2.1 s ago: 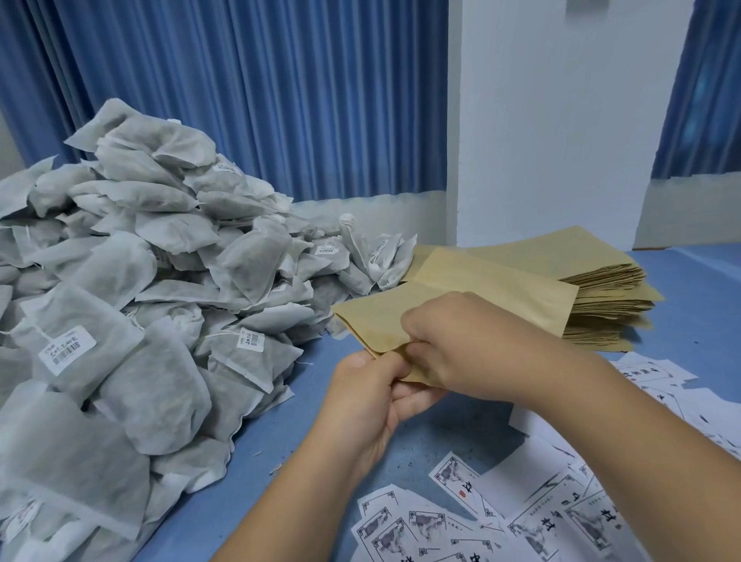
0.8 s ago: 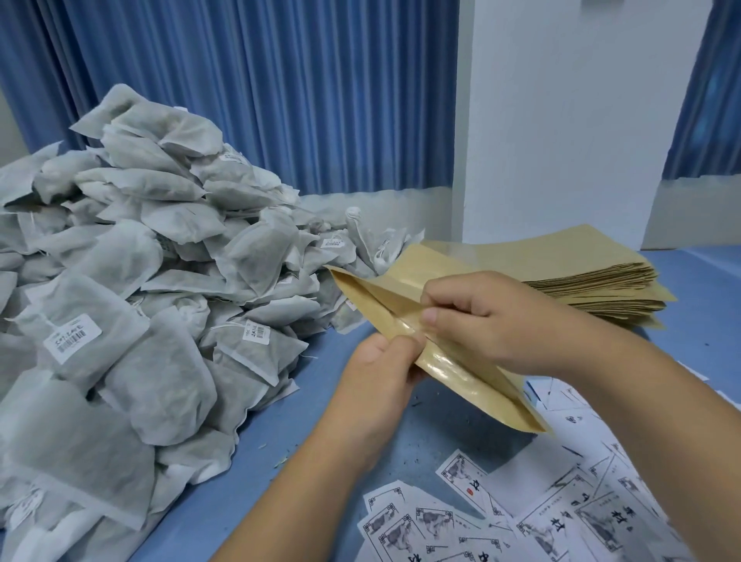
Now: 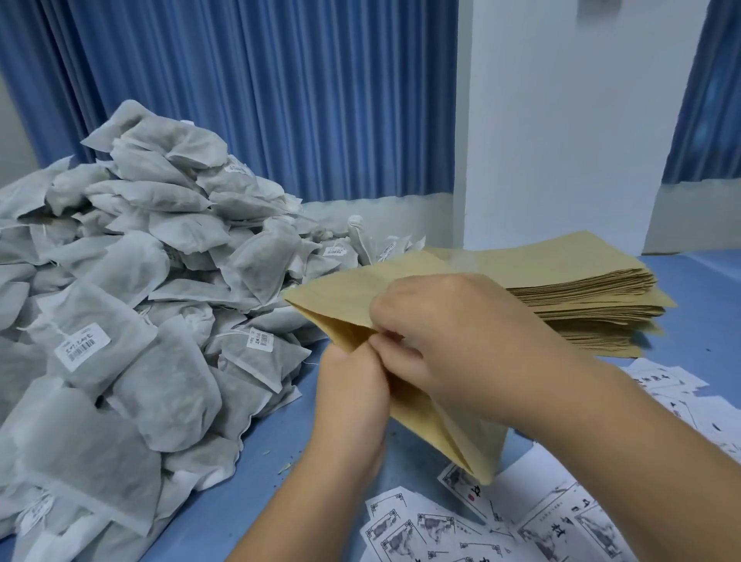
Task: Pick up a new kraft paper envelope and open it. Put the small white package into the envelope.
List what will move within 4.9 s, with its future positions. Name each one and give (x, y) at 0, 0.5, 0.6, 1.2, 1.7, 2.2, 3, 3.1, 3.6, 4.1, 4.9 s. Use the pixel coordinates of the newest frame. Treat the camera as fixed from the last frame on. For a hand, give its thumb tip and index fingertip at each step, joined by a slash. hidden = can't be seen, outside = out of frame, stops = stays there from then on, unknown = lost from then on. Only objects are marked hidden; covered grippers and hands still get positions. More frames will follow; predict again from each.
kraft paper envelope: (411, 336) (466, 324) (453, 319) (424, 318) (453, 303) (436, 284) (394, 264) (394, 264) (423, 277) (479, 282) (480, 285)
bunch of small white packages: (166, 139) (166, 139) (166, 139) (166, 139) (166, 139) (175, 124) (179, 155) (175, 139) (237, 88) (365, 221) (454, 327)
small white package: hidden hidden hidden hidden hidden hidden hidden (174, 186) (220, 178) (263, 252) (354, 410)
left hand: (391, 346)/(404, 339) (399, 366)/(410, 360) (395, 371)/(401, 366) (388, 356)/(392, 329) (317, 279)/(322, 269) (166, 133)/(179, 129) (176, 162)/(163, 151) (173, 145)/(159, 134) (230, 95)/(223, 75) (352, 230)/(350, 201) (430, 314)/(432, 312)
right hand: (361, 327)/(394, 333) (401, 359)/(385, 334) (405, 359)/(389, 349) (460, 288)/(426, 289) (464, 286)/(425, 285) (426, 245)/(405, 251) (381, 220)/(370, 221) (382, 220)/(368, 224) (407, 255)/(387, 256) (463, 262)/(457, 270) (454, 261)/(440, 267)

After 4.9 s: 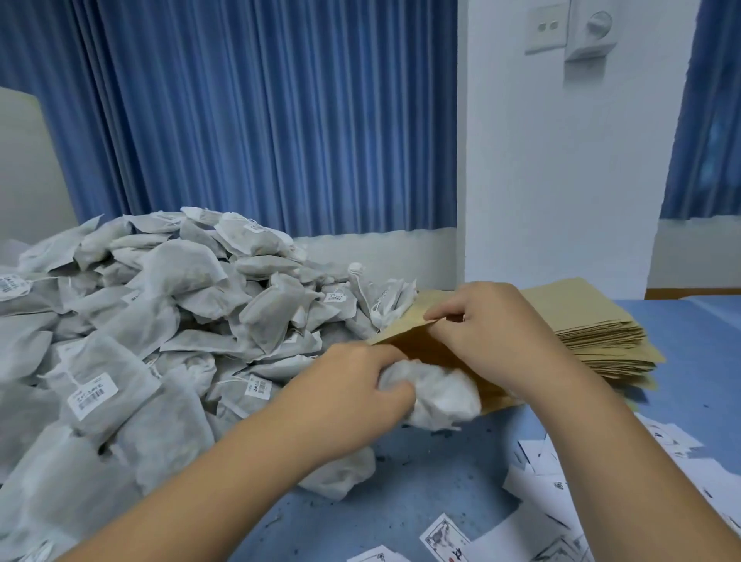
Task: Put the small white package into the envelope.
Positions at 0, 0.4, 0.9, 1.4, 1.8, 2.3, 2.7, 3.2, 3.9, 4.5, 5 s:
kraft paper envelope: (457, 348) (448, 344) (454, 345) (454, 349) (457, 354) (452, 357) (452, 357) (465, 360) (456, 345) (455, 356) (448, 353)
bunch of small white packages: (428, 392) (441, 350) (448, 357) (443, 363) (447, 372) (441, 376) (443, 376) hidden hidden hidden hidden
small white package: (339, 470) (339, 470) (339, 470) (339, 470) (339, 470) (345, 478) (374, 497) (454, 407) (478, 380) (463, 398) (440, 389)
small white package: (273, 313) (273, 313) (273, 313) (297, 298) (350, 436) (353, 423) (387, 403) (439, 366) (433, 341) (438, 368) (422, 372)
left hand: (408, 376)/(412, 373) (454, 360)/(452, 349) (368, 303)/(367, 294) (284, 324)/(287, 288) (300, 456)/(331, 434) (325, 483)/(347, 417) (331, 470)/(364, 411) (435, 375)/(410, 375) (450, 401)/(473, 345) (434, 426)/(433, 366) (278, 250)/(272, 233)
right hand: (433, 323)/(420, 329) (442, 308)/(426, 323) (456, 310)/(445, 323) (450, 317)/(434, 326) (450, 322)/(439, 330) (441, 333)/(429, 338) (440, 330)/(431, 335) (446, 329)/(432, 339) (467, 296)/(457, 311) (457, 307)/(444, 313) (440, 317)/(431, 324)

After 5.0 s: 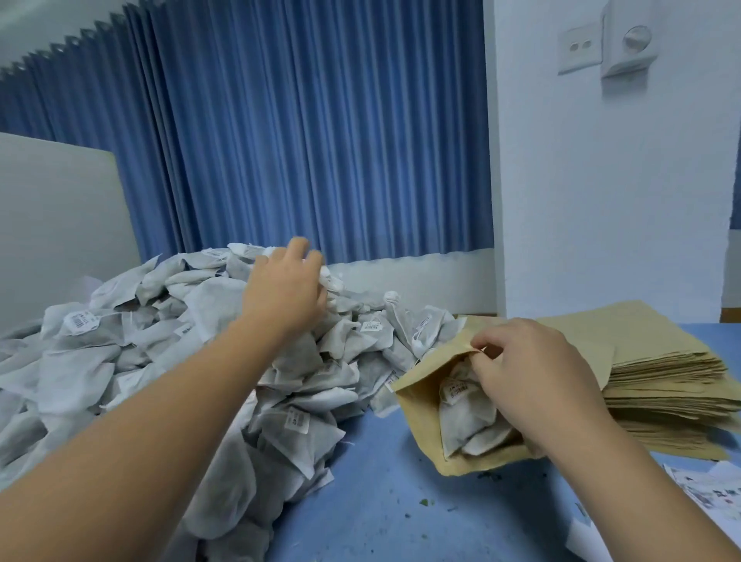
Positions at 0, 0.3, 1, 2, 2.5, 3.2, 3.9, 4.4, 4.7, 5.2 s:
kraft paper envelope: (492, 388) (490, 392) (491, 388) (512, 386) (524, 394) (552, 398) (572, 367) (558, 359) (542, 384) (562, 393)
small white package: (307, 269) (302, 271) (330, 294) (494, 397) (511, 411) (561, 430) (553, 401) (546, 395) (542, 391) (571, 410)
left hand: (317, 282)/(311, 266) (313, 291)/(300, 258) (336, 300)/(332, 282) (504, 414)/(495, 428) (498, 396)/(474, 349) (532, 403)/(529, 367) (526, 380)/(555, 358) (517, 359)/(537, 336) (501, 370)/(518, 344) (524, 382)/(540, 354)
right hand: (482, 349)/(473, 356) (464, 353)/(454, 351) (482, 348)/(472, 348) (496, 340)/(479, 336) (520, 348)/(502, 338) (493, 315)/(492, 323) (572, 434)/(552, 402) (573, 405)/(558, 383) (593, 442)/(562, 437) (582, 555)/(553, 523)

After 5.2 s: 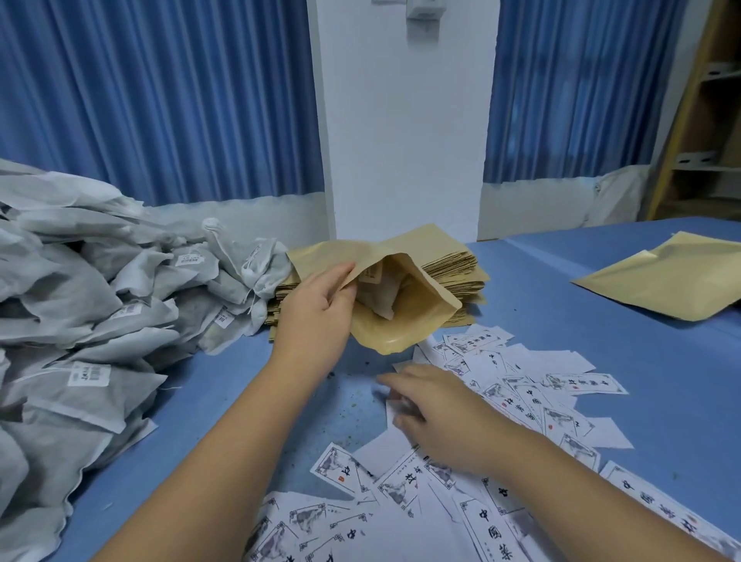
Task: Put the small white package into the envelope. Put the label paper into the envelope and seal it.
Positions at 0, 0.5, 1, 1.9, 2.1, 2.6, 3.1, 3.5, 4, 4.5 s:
kraft paper envelope: (376, 287) (374, 289) (374, 286) (366, 285) (365, 284) (371, 276) (370, 280) (377, 273) (325, 390) (287, 475)
small white package: (380, 287) (381, 290) (378, 289) (371, 286) (369, 283) hidden hidden hidden (336, 383) (306, 509)
white paper label: (399, 411) (398, 414) (399, 412) (377, 336) (380, 311) (360, 304) (347, 330) (332, 363) (296, 438) hidden
left hand: (347, 283)/(359, 257) (349, 284)/(362, 260) (345, 286)/(355, 260) (340, 273)/(343, 254) (339, 269)/(349, 254) (350, 267)/(362, 256) (351, 261)/(366, 245) (341, 242)/(355, 236) (236, 368)/(255, 316) outside/(209, 516)
right hand: (392, 405)/(373, 391) (384, 412)/(380, 407) (412, 404)/(385, 423) (392, 336)/(398, 336) (400, 300)/(401, 305) (366, 304)/(365, 301) (361, 304)/(361, 307) (365, 302)/(364, 315) (373, 444)/(383, 431) (384, 504)/(391, 523)

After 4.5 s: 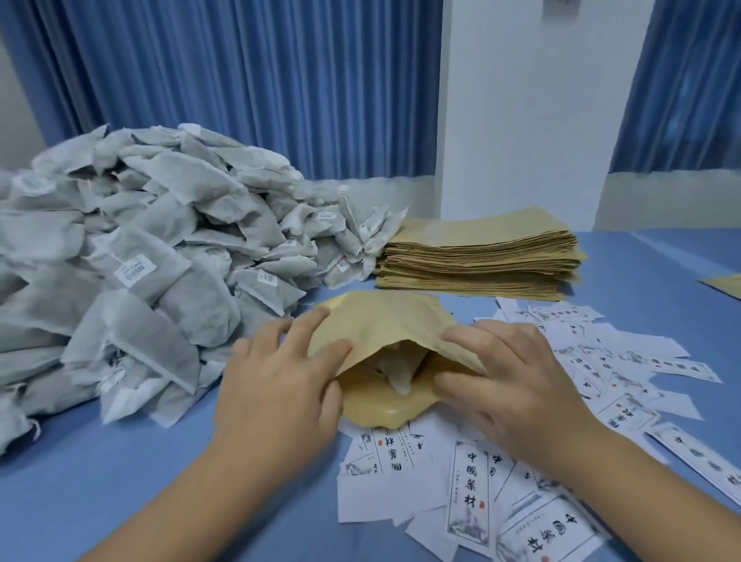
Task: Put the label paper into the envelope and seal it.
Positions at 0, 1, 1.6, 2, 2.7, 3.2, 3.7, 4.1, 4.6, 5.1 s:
kraft paper envelope: (388, 342) (382, 336) (385, 336) (383, 338) (399, 336) (405, 333) (400, 333) (410, 333) (404, 332) (571, 288)
left hand: (323, 382)/(339, 356) (339, 423)/(350, 403) (326, 390)/(312, 396) (312, 392)/(299, 400) (346, 400)/(352, 392) (385, 409)/(389, 396) (402, 400)/(406, 394) (366, 345)/(371, 358) (343, 360)/(353, 330) (545, 312)/(551, 274)
right hand: (449, 379)/(452, 390) (449, 389)/(439, 397) (488, 403)/(475, 396) (468, 383)/(461, 391) (471, 389)/(462, 389) (455, 380)/(459, 389) (464, 387)/(470, 392) (468, 374)/(460, 344) (489, 376)/(462, 346) outside/(720, 330)

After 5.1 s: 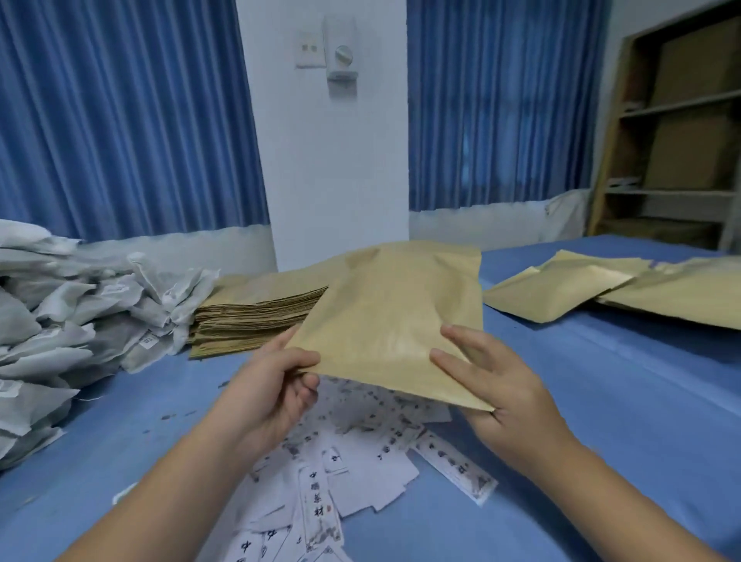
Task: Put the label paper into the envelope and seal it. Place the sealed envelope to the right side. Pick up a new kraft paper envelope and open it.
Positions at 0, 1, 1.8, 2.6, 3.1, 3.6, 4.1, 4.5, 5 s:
kraft paper envelope: (396, 319) (502, 291) (502, 291) (502, 291) (502, 291) (502, 291) hidden hidden hidden
kraft paper envelope: (272, 286) (272, 286) (281, 281) (224, 283) (213, 323) (180, 309) (167, 311) (168, 303) (176, 297)
left hand: (321, 362)/(327, 325) (250, 334)/(264, 323) (179, 385)/(196, 379) (228, 359)/(230, 349) (226, 368)/(245, 365) (187, 332)/(211, 331) (196, 339)/(204, 331) (148, 321)/(184, 319) (177, 344)/(183, 335)
right hand: (460, 379)/(435, 352) (408, 330)/(404, 342) (321, 327)/(327, 293) (272, 293)/(273, 296) (173, 297)/(186, 272) (176, 365)/(176, 342) (191, 351)/(184, 341) (161, 330)/(169, 338) (161, 327)/(169, 336)

